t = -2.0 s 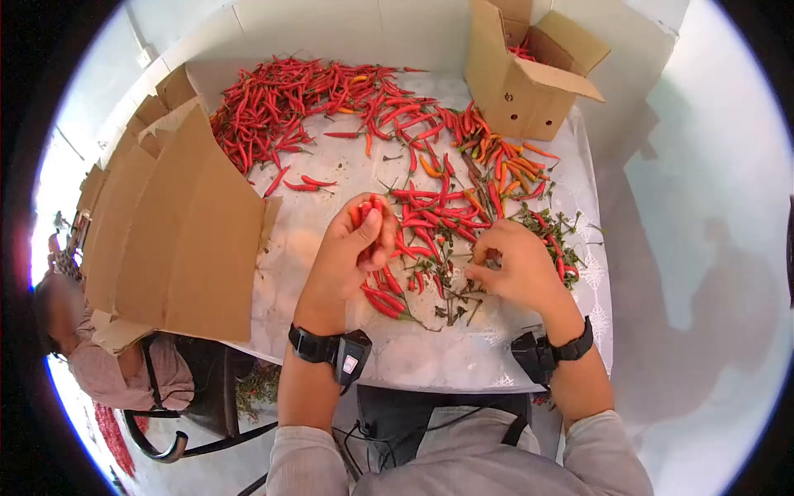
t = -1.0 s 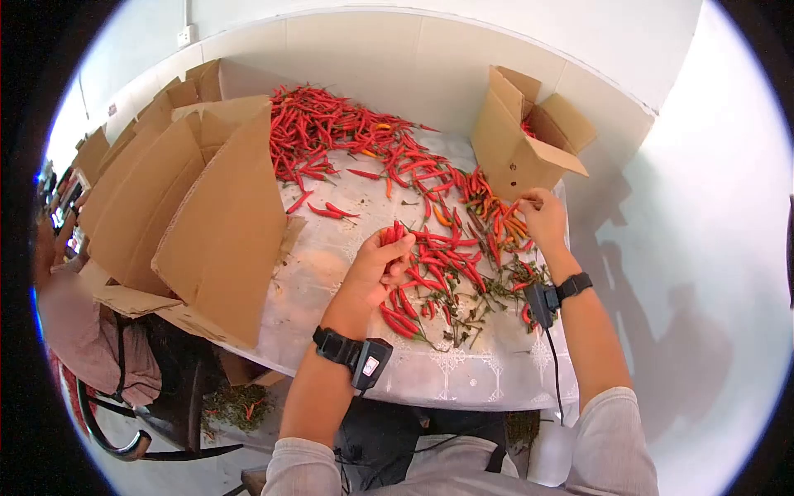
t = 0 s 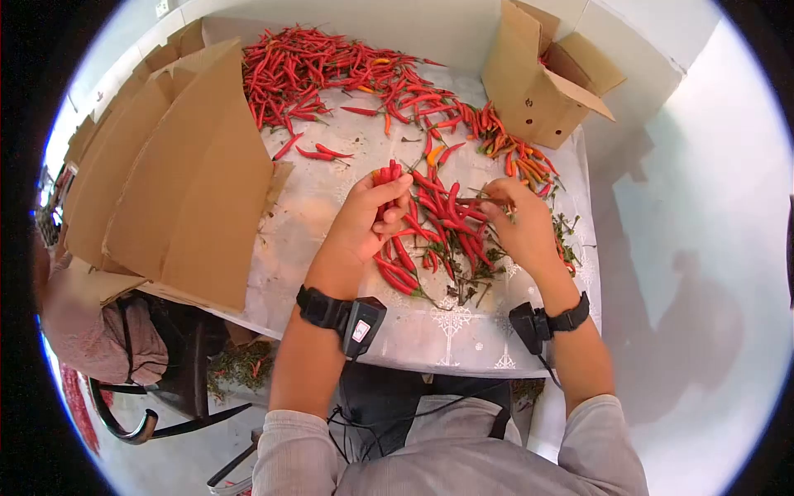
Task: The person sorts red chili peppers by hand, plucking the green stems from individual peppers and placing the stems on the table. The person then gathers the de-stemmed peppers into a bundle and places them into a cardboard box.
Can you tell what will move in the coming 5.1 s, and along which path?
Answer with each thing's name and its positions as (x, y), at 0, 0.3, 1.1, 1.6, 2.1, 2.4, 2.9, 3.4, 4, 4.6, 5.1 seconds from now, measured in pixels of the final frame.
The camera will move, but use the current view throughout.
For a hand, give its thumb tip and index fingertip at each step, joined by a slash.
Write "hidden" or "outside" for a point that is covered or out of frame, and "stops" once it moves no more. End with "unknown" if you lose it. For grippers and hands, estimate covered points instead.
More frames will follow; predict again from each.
bundle of red chili peppers: (388, 188) (403, 189) (445, 228) (447, 232) (444, 231) (450, 230) (450, 227) (447, 230) (172, 360) (186, 340) (177, 356)
brownish-orange chili pepper: (481, 201) (497, 200) (473, 237) (471, 247) (452, 262) (454, 266) (456, 265) (452, 268) (209, 357) (206, 325) hidden
dark green-brown chili pepper: hidden hidden (501, 199) (501, 199) (501, 199) (501, 199) (501, 199) (501, 199) (494, 212) (506, 203) (546, 195)
left hand: (407, 179)/(399, 186) (427, 191)/(421, 187) (472, 243)/(464, 231) (470, 249)/(464, 238) (465, 250)/(458, 236) (469, 248)/(462, 242) (472, 239)/(466, 235) (471, 250)/(464, 245) (179, 349)/(177, 337) (190, 324)/(189, 323) (177, 335)/(183, 348)
right hand: (488, 206)/(494, 194) (517, 197)/(514, 195) (481, 221)/(479, 236) (488, 222)/(480, 230) (470, 233)/(475, 242) (475, 237)/(486, 236) (477, 229)/(487, 235) (518, 198)/(511, 205) (508, 219)/(512, 210) (515, 212)/(522, 202) (549, 192)/(550, 194)

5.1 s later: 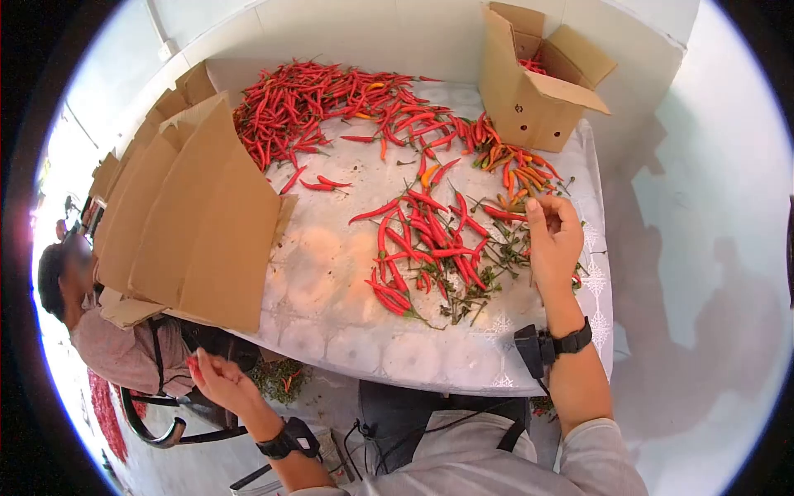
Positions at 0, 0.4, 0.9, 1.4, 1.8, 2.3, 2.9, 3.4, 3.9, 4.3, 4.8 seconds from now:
bundle of red chili peppers: (197, 368) (354, 203) (403, 204) (421, 215) (421, 228) (441, 256) (444, 251) (445, 250) (448, 251) (447, 255) (432, 231)
dark green-brown chili pepper: (536, 206) (530, 176) (493, 181) stops
long red chili pepper: (504, 213) (504, 213) (503, 212) (451, 236) (449, 240) (448, 269) (435, 276) (435, 275) (433, 278) (432, 282) (421, 254)
left hand: (198, 351)/(203, 362) (378, 193)/(377, 202) (415, 200)/(417, 203) (440, 215)/(439, 219) (429, 223)/(438, 227) (454, 251)/(468, 249) (465, 252)/(466, 255) (464, 248)/(467, 253) (467, 252)/(470, 250) (467, 256)/(470, 253) (446, 225)/(449, 229)
right hand: (534, 203)/(537, 205) (537, 189)/(541, 181) (515, 220)/(519, 211) (448, 258)/(464, 237) (447, 277)/(462, 245) (476, 232)/(475, 237) (480, 228)/(474, 249) (483, 235)/(475, 236) (481, 230)/(474, 243) (481, 236)/(490, 254) (545, 213)/(554, 222)

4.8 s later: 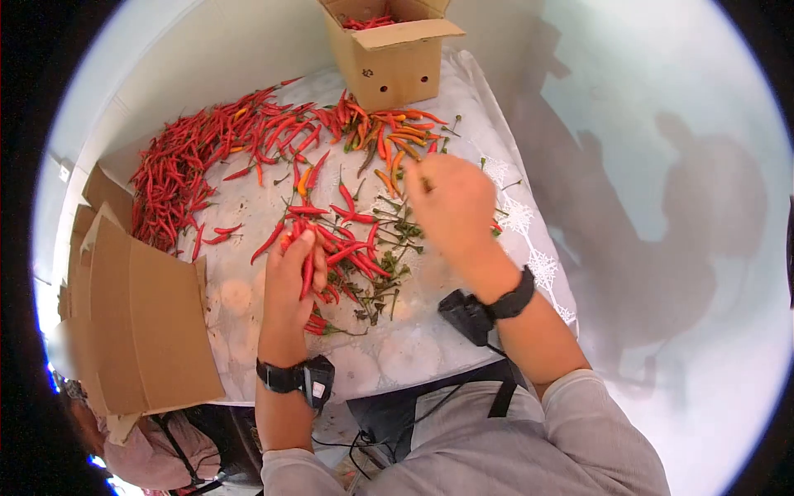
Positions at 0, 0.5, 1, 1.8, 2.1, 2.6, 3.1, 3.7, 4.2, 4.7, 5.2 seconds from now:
bundle of red chili peppers: (303, 248) (284, 253) (66, 360) hidden hidden hidden hidden hidden hidden hidden hidden
large red chili pepper: (437, 184) (437, 184) (457, 183) (421, 210) (402, 223) (82, 260) hidden hidden hidden hidden hidden
slender red chili pepper: (460, 203) (460, 203) (460, 203) (460, 203) (460, 203) (460, 203) (460, 203) (457, 220) (398, 213) (420, 226) (414, 220)
curved red chili pepper: (433, 213) (433, 213) (433, 213) (433, 213) (433, 213) (433, 213) (444, 203) (479, 223) (496, 213) (461, 228) (427, 213)
orange-red chili pepper: (450, 243) (450, 243) (450, 243) (450, 243) (450, 243) (450, 243) (450, 243) hidden hidden (469, 218) (454, 216)
left hand: (313, 236)/(320, 237) (291, 238)/(297, 231) (67, 332)/(68, 326) unknown
right hand: (407, 177)/(425, 181) (440, 191)/(449, 188) (461, 166)/(449, 154) (452, 200)/(443, 180) (437, 218)/(429, 202) (473, 195)/(470, 188) (455, 207)/(455, 199) (487, 229)/(495, 217) (501, 218)/(495, 215) (477, 229)/(472, 217) (434, 230)/(447, 226)

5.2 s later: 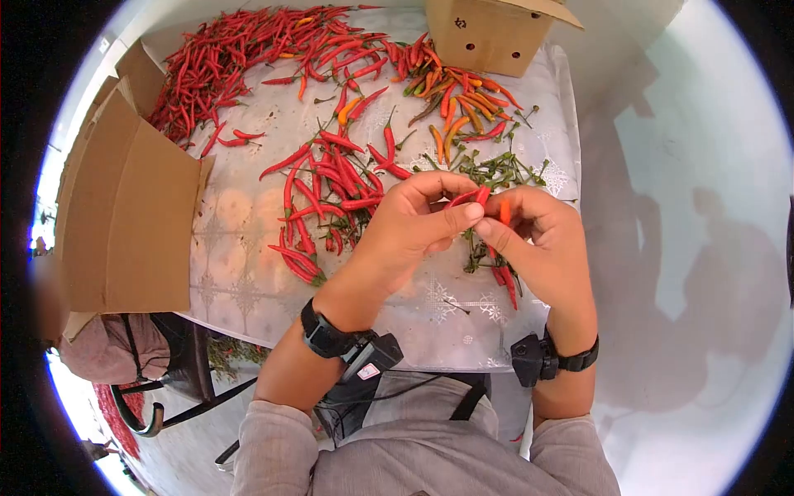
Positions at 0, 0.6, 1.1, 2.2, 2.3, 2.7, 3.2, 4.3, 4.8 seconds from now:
curved red chili pepper: (481, 198) (470, 245) (459, 246) hidden hidden hidden hidden hidden hidden
orange-red chili pepper: (505, 212) (534, 199) (574, 186) (530, 236) (535, 237) (555, 241) (524, 244) hidden (498, 221)
small red chili pepper: (509, 284) (509, 284) (509, 284) (509, 284) (509, 284) (509, 284) (516, 268) (436, 259) (415, 221)
left hand: (474, 207)/(473, 190) (483, 215)/(483, 218) (476, 217)/(481, 214) unknown
right hand: (484, 221)/(499, 222) (501, 205)/(505, 205) (545, 177)/(542, 182) (515, 243)/(530, 240) (527, 229)/(535, 227) (533, 257)/(554, 251) (508, 255)/(522, 246) (462, 216)/(464, 226) (464, 216)/(479, 217)

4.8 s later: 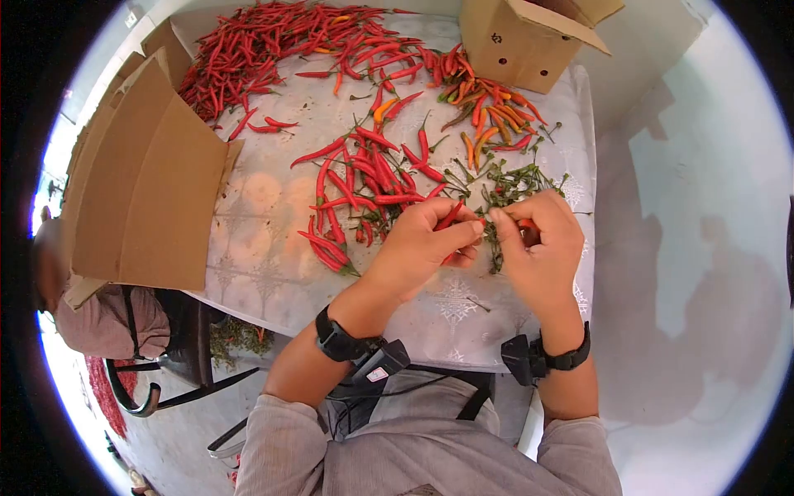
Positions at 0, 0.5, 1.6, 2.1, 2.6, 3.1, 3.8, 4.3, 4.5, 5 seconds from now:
orange-red chili pepper: (526, 224) (528, 240) (448, 196) (423, 207) (358, 327) (58, 263) hidden hidden hidden hidden
small red chili pepper: (450, 218) (454, 224) (429, 206) (393, 214) (354, 250) (54, 203) hidden hidden hidden hidden
pile of green pepper stems: (515, 196) (515, 196) (515, 196) (515, 196) (515, 196) (515, 196) (498, 213) (489, 224) (500, 222) (458, 228)
left hand: (476, 225)/(479, 225) (452, 203)/(472, 205) (417, 182)/(455, 172) (382, 188)/(398, 176) (383, 262)/(379, 239) unknown
right hand: (499, 217)/(512, 219) (529, 209)/(527, 185) (449, 243)/(460, 227) (475, 225)/(475, 215) (442, 257)/(446, 246) (446, 255)/(450, 250) (500, 201)/(519, 175) (478, 240)/(497, 188) (494, 198)/(531, 164) (446, 243)/(458, 215)

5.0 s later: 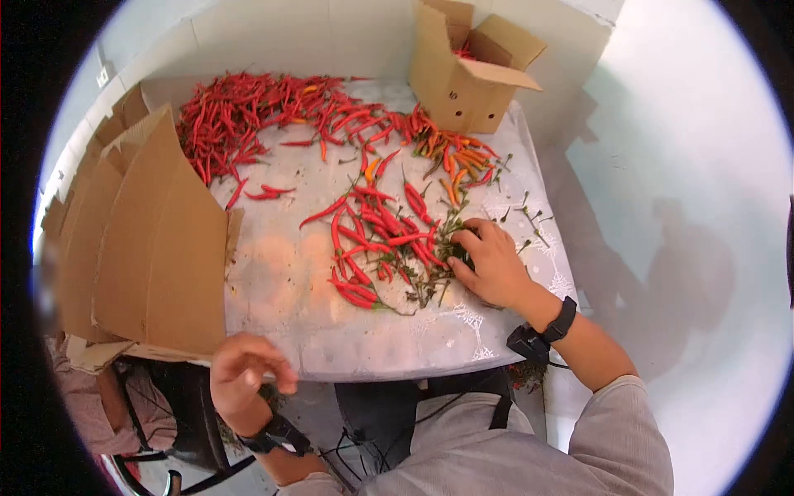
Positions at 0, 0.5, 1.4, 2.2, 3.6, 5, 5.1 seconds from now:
pile of green pepper stems: (462, 249) (549, 267) hidden hidden hidden hidden hidden
left hand: (241, 371)/(262, 349) (307, 167)/(320, 163) (315, 188)/(320, 187) (309, 192)/(309, 192) (318, 194)/(320, 195) (338, 190)/(345, 191) (337, 203)/(324, 190)
right hand: (455, 263)/(459, 240) (546, 265)/(549, 253) (553, 278)/(551, 267) (470, 218)/(477, 194) (495, 160)/(495, 153) (485, 199)/(492, 187) (481, 189)/(486, 183)

